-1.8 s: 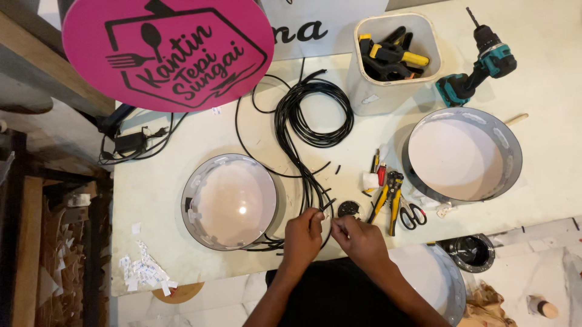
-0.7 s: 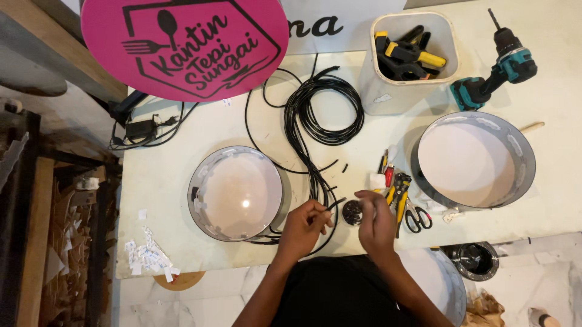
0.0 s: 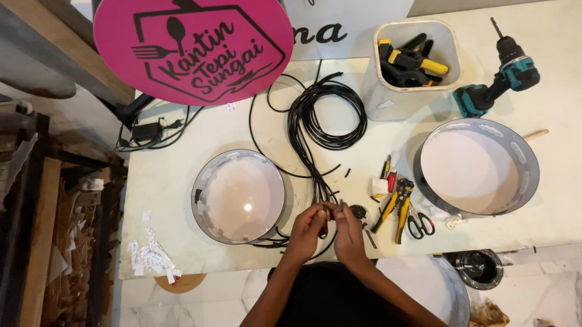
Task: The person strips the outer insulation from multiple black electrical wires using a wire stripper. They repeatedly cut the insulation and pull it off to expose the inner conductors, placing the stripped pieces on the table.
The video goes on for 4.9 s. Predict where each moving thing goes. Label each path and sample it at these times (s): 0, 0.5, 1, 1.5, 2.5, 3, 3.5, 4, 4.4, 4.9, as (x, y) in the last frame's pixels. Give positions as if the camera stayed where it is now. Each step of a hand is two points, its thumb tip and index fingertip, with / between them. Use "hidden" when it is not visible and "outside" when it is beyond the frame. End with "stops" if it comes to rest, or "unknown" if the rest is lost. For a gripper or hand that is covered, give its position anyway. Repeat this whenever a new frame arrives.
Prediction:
thin metal cutter blade: hidden hidden hidden hidden hidden hidden hidden hidden (360, 203) (367, 189)
left hand: (325, 207)/(332, 216) (321, 219)/(316, 212) (322, 208)/(316, 209) (325, 221)/(322, 219) (325, 215)/(334, 216) (325, 209)/(312, 211) (314, 206)/(318, 198) (325, 212)/(333, 213) (318, 209)/(329, 216) (325, 214)/(334, 220)
right hand: (344, 209)/(337, 224) (324, 214)/(345, 217) (320, 202)/(337, 219) (322, 213)/(333, 209) (326, 210)/(345, 216) (325, 203)/(342, 218) (336, 204)/(354, 218) (333, 204)/(357, 224) (335, 209)/(357, 222) (345, 196)/(363, 210)

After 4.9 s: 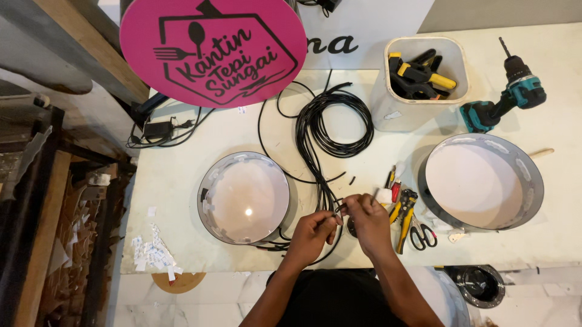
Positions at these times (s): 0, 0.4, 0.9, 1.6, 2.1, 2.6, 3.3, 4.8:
black electrical wire: (335, 213) (334, 229) (339, 229) (275, 253) (282, 257) (288, 257) hidden hidden
black electrical wire: hidden hidden hidden (311, 262) (311, 262) (302, 266) (311, 230) (331, 199)
thin metal cutter blade: (375, 195) hidden hidden (356, 200) hidden hidden hidden (338, 206)
left hand: (332, 217)/(340, 223) (334, 227)/(340, 228) (342, 228)/(347, 229) (264, 254)/(268, 251) (269, 259)/(264, 254) (282, 264)/(279, 254) (314, 228)/(318, 226) (329, 206)/(329, 203)
right hand: (352, 201)/(370, 215) (344, 230)/(369, 233) (353, 220)/(383, 226) (348, 207)/(362, 212) (317, 236)/(323, 237) (313, 266)/(313, 265) (332, 230)/(341, 234) (341, 219)/(345, 217)

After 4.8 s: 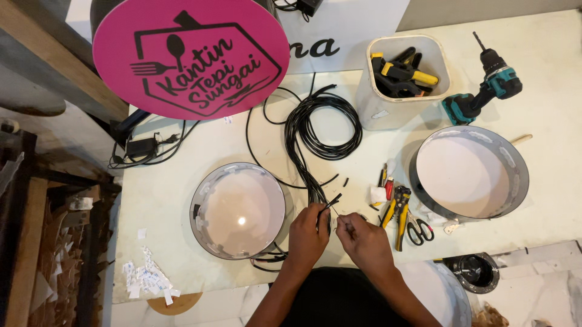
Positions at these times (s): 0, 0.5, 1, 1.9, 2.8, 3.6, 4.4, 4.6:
thin metal cutter blade: (335, 212) (336, 211) (329, 209) (351, 182) hidden hidden hidden hidden
left hand: (327, 212)/(326, 209) (326, 212)/(326, 215) (319, 201)/(324, 212) (314, 199)/(323, 207) (323, 200)/(330, 213) (327, 204)/(315, 205) (328, 215)/(331, 205) (327, 204)/(334, 202)
right hand: (340, 225)/(343, 222) (338, 220)/(341, 219) (333, 212)/(335, 215) (353, 191)/(349, 191) (332, 209)/(337, 214) (327, 196)/(346, 212) (327, 203)/(332, 207) (337, 188)/(355, 200)

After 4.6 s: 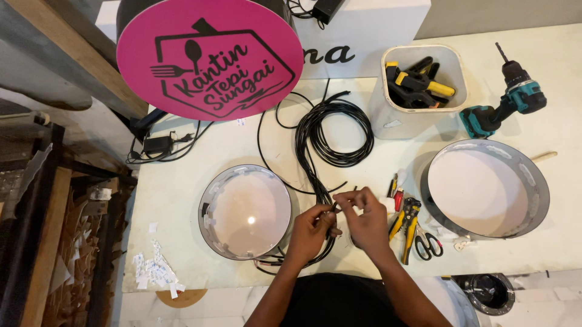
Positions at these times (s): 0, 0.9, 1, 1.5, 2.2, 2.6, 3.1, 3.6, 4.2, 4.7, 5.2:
thin metal cutter blade: hidden hidden hidden hidden hidden (336, 216) (336, 220) (348, 217) hidden hidden hidden
left hand: (331, 213)/(337, 211) (328, 215)/(336, 210) (325, 214)/(332, 210) (329, 212)/(314, 207) (323, 215)/(323, 211) (327, 218)/(327, 214) (331, 220)/(330, 215) (319, 212)/(318, 210) (330, 223)/(333, 217) (331, 220)/(315, 219) (327, 218)/(320, 215)
right hand: (341, 197)/(358, 211) (328, 213)/(348, 220) (329, 211)/(346, 220) (327, 206)/(346, 224) (358, 206)/(350, 215) (340, 221)/(339, 211) (340, 221)/(337, 216) (354, 226)/(351, 227) (328, 219)/(348, 227) (332, 218)/(350, 229) (330, 217)/(335, 207)

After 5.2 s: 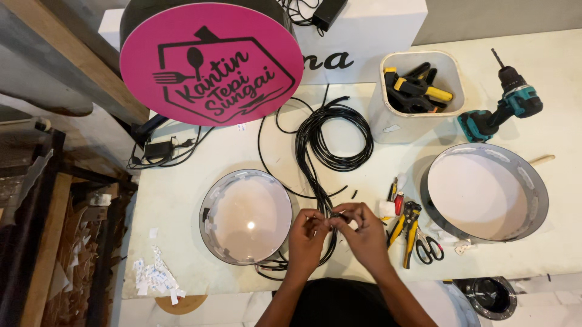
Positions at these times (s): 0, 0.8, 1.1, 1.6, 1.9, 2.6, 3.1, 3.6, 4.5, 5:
black electrical wire: (328, 218) (332, 218) (336, 224) (332, 215) (331, 215) (330, 216) (336, 218) (332, 217) (331, 226) (279, 261)
thin metal cutter blade: hidden (354, 198) (367, 199) (365, 209) (364, 216) (362, 231) (377, 205) (362, 194) (371, 188) (351, 232)
left hand: (329, 222)/(322, 219) (331, 222)/(334, 222) (338, 230)/(340, 229) (328, 217)/(335, 217) (328, 220)/(331, 213) (324, 214)/(331, 215) (337, 222)/(341, 234) (332, 219)/(338, 229) (334, 230)/(340, 231) (283, 247)/(282, 243)
right hand: (332, 221)/(336, 210) (333, 208)/(337, 214) (341, 211)/(366, 216) (345, 218)/(367, 233) (344, 221)/(365, 240) (338, 222)/(359, 238) (346, 208)/(368, 221) (335, 200)/(357, 212) (368, 190)/(356, 200) (344, 254)/(355, 257)

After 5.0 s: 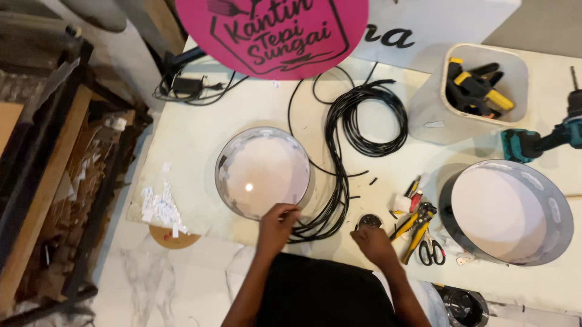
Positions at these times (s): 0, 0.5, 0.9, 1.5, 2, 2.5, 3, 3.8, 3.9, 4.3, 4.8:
black electrical wire: (296, 223) (278, 232) (275, 233) (275, 233) (275, 233) (275, 233) (275, 233) hidden hidden hidden hidden
black electrical wire: hidden hidden (298, 242) (295, 246) (298, 248) (301, 253) (300, 256) (332, 221) (331, 221) (324, 221) (322, 221)
thin metal cutter blade: (366, 215) (340, 239) hidden hidden hidden hidden hidden hidden hidden hidden hidden
left hand: (298, 212)/(297, 208) (269, 228)/(268, 225) (283, 244)/(282, 241) (281, 242)/(281, 241) (279, 243)/(283, 243) (279, 243)/(281, 246) (271, 239)/(274, 238) (273, 244)/(274, 239) (273, 244)/(275, 233) (280, 254)/(278, 240) (275, 251)/(271, 242)
right hand: (351, 235)/(362, 240) (342, 244)/(348, 244) (308, 245)/(310, 241) (303, 245)/(305, 244) (302, 250)/(316, 250) (310, 260)/(319, 257) (305, 252)/(309, 250) (330, 225)/(335, 232) (328, 225)/(334, 233) (324, 225)/(333, 235) (320, 225)/(332, 236)

